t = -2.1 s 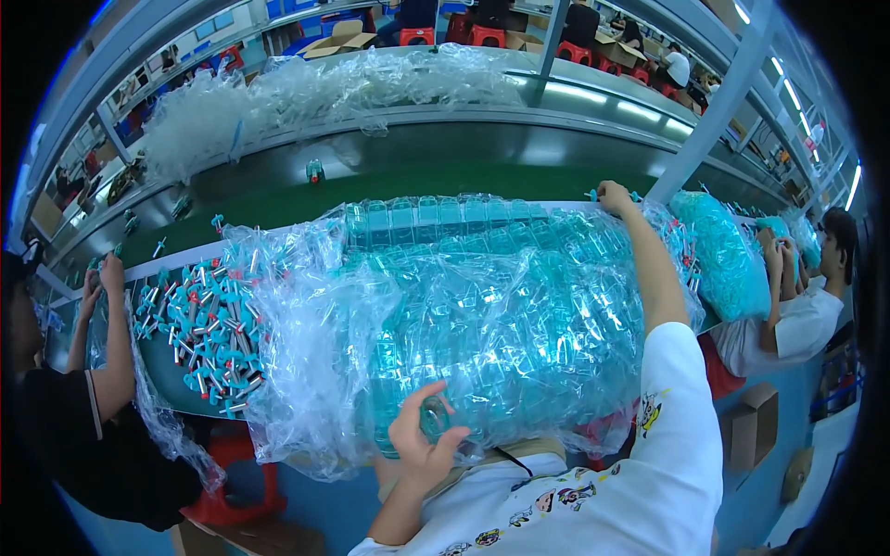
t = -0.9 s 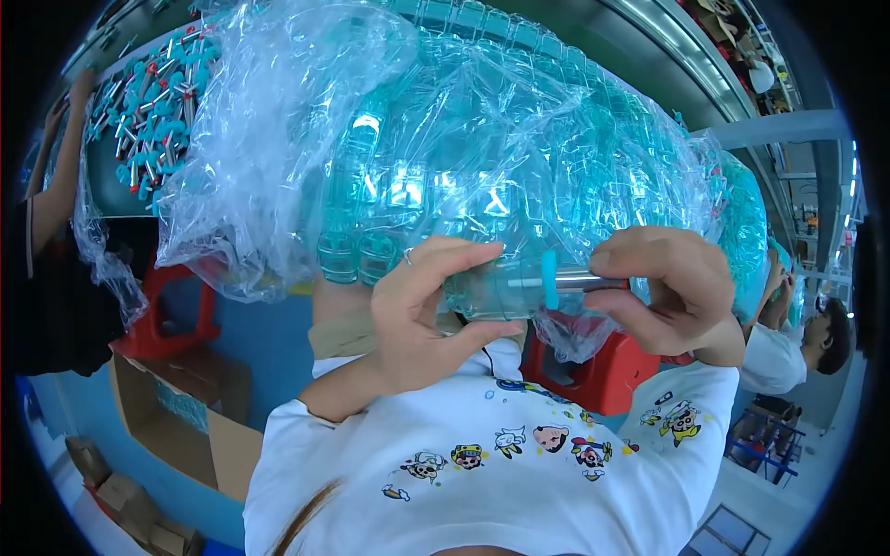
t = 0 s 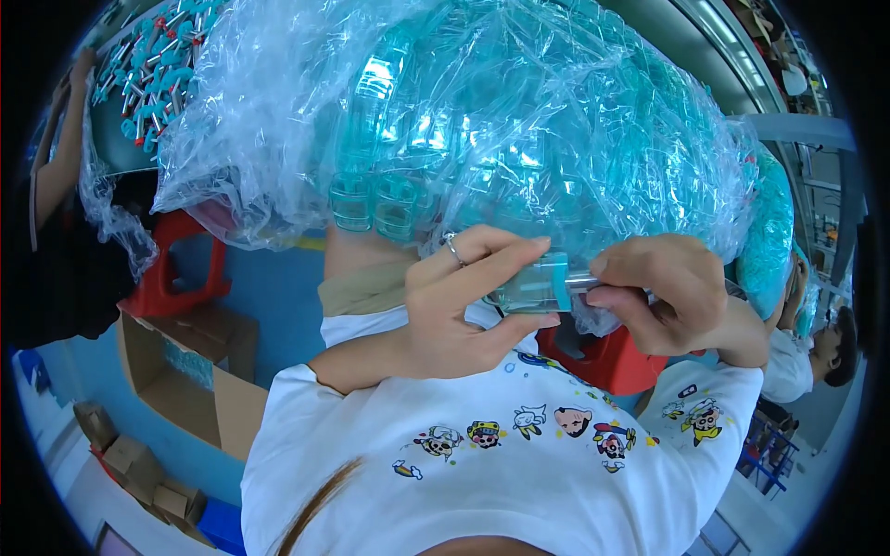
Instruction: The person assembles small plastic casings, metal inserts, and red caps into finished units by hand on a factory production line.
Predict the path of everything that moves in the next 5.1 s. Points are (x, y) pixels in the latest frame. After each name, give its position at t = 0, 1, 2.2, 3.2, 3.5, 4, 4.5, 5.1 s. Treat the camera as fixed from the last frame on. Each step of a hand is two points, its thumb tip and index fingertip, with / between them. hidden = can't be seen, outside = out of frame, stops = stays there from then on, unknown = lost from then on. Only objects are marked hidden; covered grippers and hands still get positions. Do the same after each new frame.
clear teal plastic casing: (528, 285) (499, 288) (508, 283) (513, 253) (512, 250) (525, 202) (518, 208) (545, 228)
metal insert with teal collar and red cap: (576, 281) (525, 283) (528, 281) (549, 259) (539, 254) (567, 212) (529, 224) (569, 240)
left hand: (543, 319)/(538, 241) (536, 322)/(528, 243) (531, 318)/(522, 238) (528, 311)/(526, 217) (521, 312)/(521, 217) (533, 264)/(501, 164) (535, 224)/(472, 180) (547, 256)/(479, 220)
right hand: (598, 292)/(606, 278) (565, 297)/(576, 272) (559, 307)/(560, 271) (554, 297)/(550, 245) (544, 288)/(542, 246) (549, 258)/(549, 165) (560, 235)/(564, 192) (543, 267)/(570, 224)

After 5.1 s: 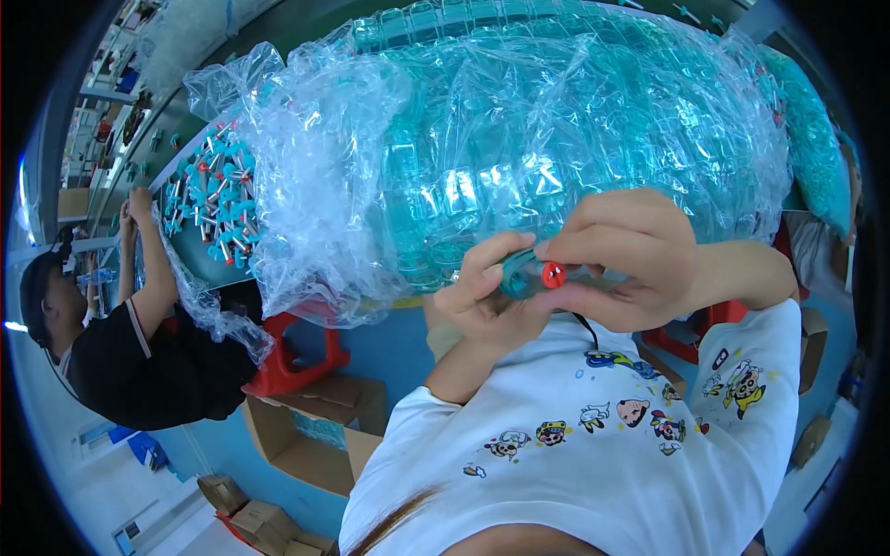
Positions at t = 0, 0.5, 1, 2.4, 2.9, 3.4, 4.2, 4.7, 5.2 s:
clear teal plastic casing: (520, 275) (533, 284) (543, 291) outside outside outside stops
metal insert with teal collar and red cap: (547, 275) (559, 284) (565, 291) outside outside outside stops
left hand: (573, 274)/(494, 272) (571, 290)/(510, 280) (591, 295)/(519, 277) (522, 226)/(506, 188) (524, 224)/(506, 189) (519, 233)/(500, 191) (592, 201)/(586, 145) (593, 187)/(588, 132) (601, 180)/(588, 125)
right hand: (550, 294)/(555, 256) (557, 301)/(572, 269) (571, 306)/(572, 271) outside outside outside (611, 68)/(594, 44) (615, 23)/(619, 24) unknown

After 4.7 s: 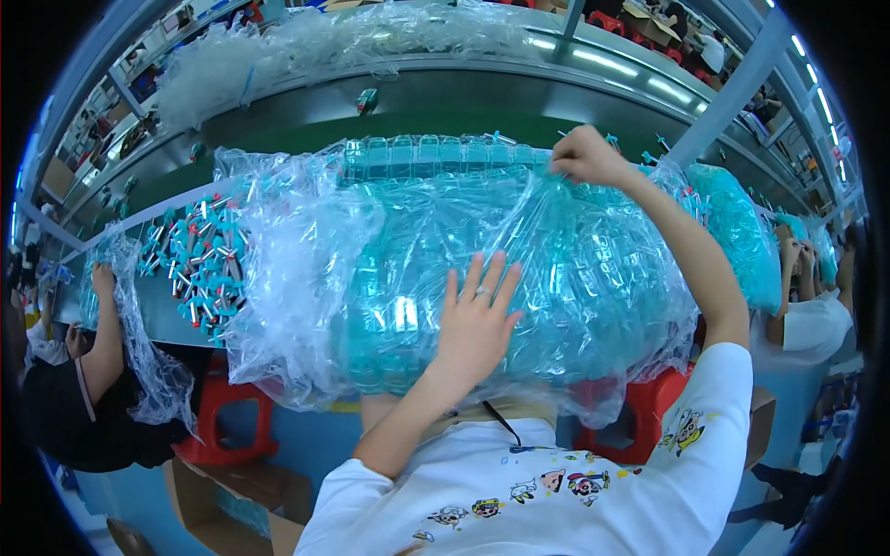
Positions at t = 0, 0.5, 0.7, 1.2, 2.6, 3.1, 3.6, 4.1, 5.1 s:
clear teal plastic casing: hidden (644, 99) (566, 139) (466, 294) (435, 355) (442, 358) (427, 360) (492, 376) (494, 408)
metal insert with teal collar and red cap: (501, 138) (501, 138) (501, 138) (501, 138) (501, 138) (421, 126) (417, 133) (560, 358) (545, 397)
left hand: (516, 314)/(515, 269) (523, 308)/(515, 264) (499, 291)/(474, 241) (459, 302)/(449, 266) (455, 370)/(413, 310) (463, 369)/(433, 323) (469, 372)/(431, 324) (502, 402)/(478, 351) (509, 429)/(486, 381)
right hand: (553, 172)/(557, 173) (649, 99)/(652, 101) (589, 139)/(590, 140) (477, 295)/(475, 283) (455, 137)/(466, 136) (450, 134)/(451, 133) (483, 122)/(478, 119) (574, 362)/(562, 333) (546, 397)/(541, 383)

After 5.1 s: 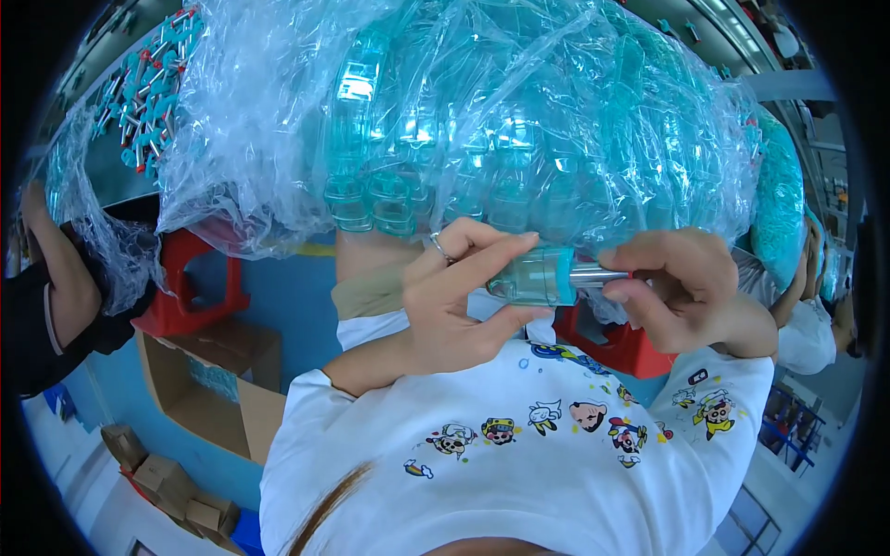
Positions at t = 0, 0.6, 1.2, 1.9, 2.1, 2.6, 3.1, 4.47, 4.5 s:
clear teal plastic casing: (528, 277) (536, 280) (536, 281) (540, 282) (537, 282) (530, 267) (502, 259) (501, 31) (495, 16)
metal insert with teal collar and red cap: (587, 275) (570, 274) (557, 273) (565, 277) (560, 278) (566, 266) (534, 259) (521, 41) (513, 22)
left hand: (540, 309)/(527, 235) (538, 311)/(526, 238) (535, 312)/(519, 238) (538, 311)/(528, 241) (538, 311)/(529, 241) (549, 307)/(534, 217) (525, 299)/(513, 209) (535, 136)/(480, 30) (516, 143)/(470, 44)
right hand: (613, 280)/(611, 259) (591, 280)/(595, 260) (578, 281)/(580, 259) (583, 283)/(585, 262) (586, 280)/(582, 257) (585, 297)/(579, 247) (556, 280)/(550, 237) (532, 33)/outside (524, 3)/outside

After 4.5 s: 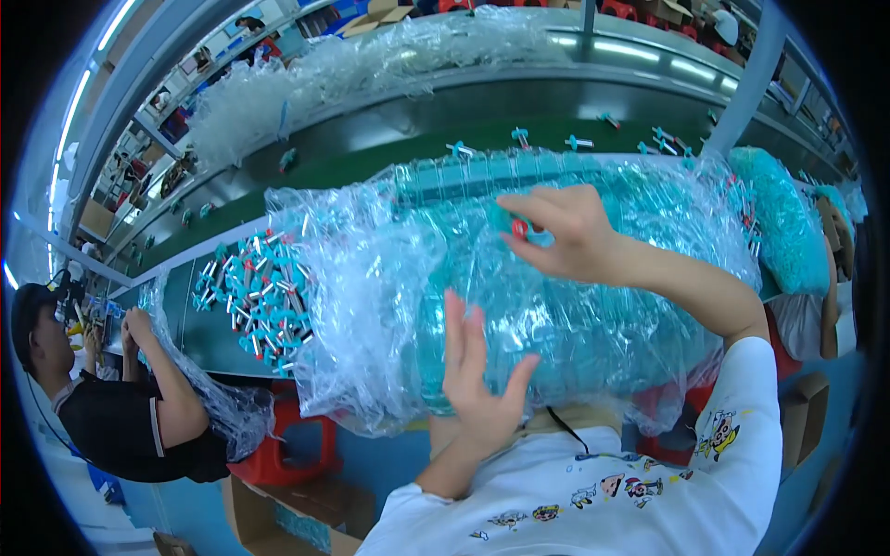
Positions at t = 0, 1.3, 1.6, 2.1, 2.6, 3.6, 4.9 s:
clear teal plastic casing: (506, 218) (425, 114) (425, 114) (425, 114) (425, 114) (425, 114) hidden
metal insert with teal collar and red cap: (519, 227) (426, 120) (426, 120) (426, 120) (426, 120) (426, 120) hidden
clear teal plastic casing: hidden hidden hidden (706, 164) (520, 348) (472, 409) (568, 408)
metal insert with teal collar and red cap: (460, 149) (460, 149) (460, 149) (460, 149) (460, 149) (415, 127) (586, 401)
left hand: (529, 350)/(486, 305) (593, 353)/(595, 306) (593, 349)/(583, 301) (601, 350)/(584, 293) (532, 361)/(495, 324) (508, 426)/(473, 377) (584, 422)/(565, 378)
right hand: (513, 246)/(503, 208) (620, 262)/(612, 232) (619, 312)/(607, 278) (725, 166)/(720, 172) (528, 309)/(526, 311) (426, 128)/(430, 130) (618, 399)/(610, 380)

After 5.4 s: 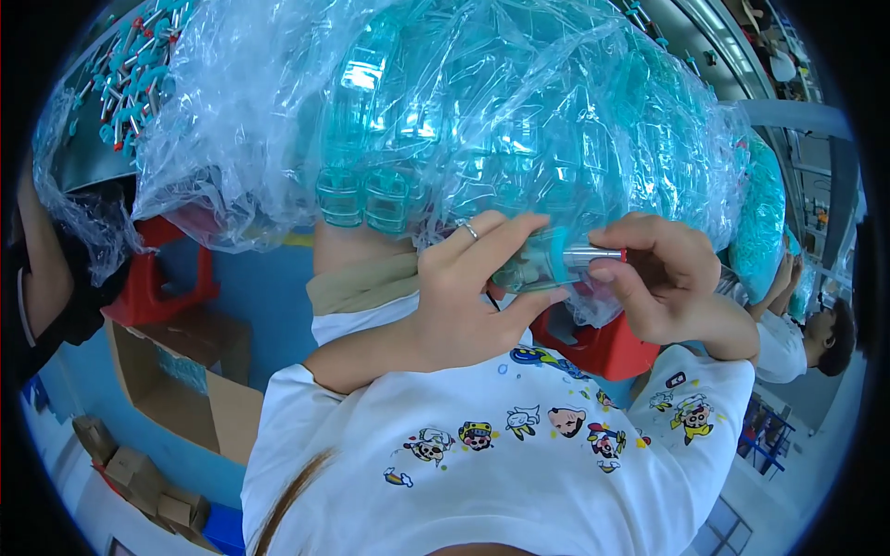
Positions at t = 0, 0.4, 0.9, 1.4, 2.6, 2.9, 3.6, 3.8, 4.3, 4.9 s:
clear teal plastic casing: (528, 263) (538, 276) (545, 277) (546, 273) (527, 260) (522, 250) (514, 262) (517, 268) (494, 246) (501, 219)
metal insert with teal collar and red cap: (581, 254) (584, 270) (588, 272) (585, 271) (564, 255) (557, 245) (553, 262) (552, 272) (538, 252) (530, 235)
left hand: (554, 290)/(548, 218) (554, 303)/(555, 233) (554, 304)/(561, 232) (550, 298)/(557, 226) (541, 293)/(541, 220) (544, 286)/(533, 204) (541, 295)/(527, 214) (541, 305)/(531, 221) (521, 270)/(499, 201) (537, 251)/(476, 169)
right hand: (603, 263)/(604, 238) (603, 277)/(605, 252) (609, 279)/(609, 253) (601, 280)/(612, 250) (574, 280)/(574, 236) (589, 277)/(575, 208) (567, 288)/(569, 240) (562, 294)/(567, 248) (562, 282)/(558, 238) (532, 274)/(553, 195)

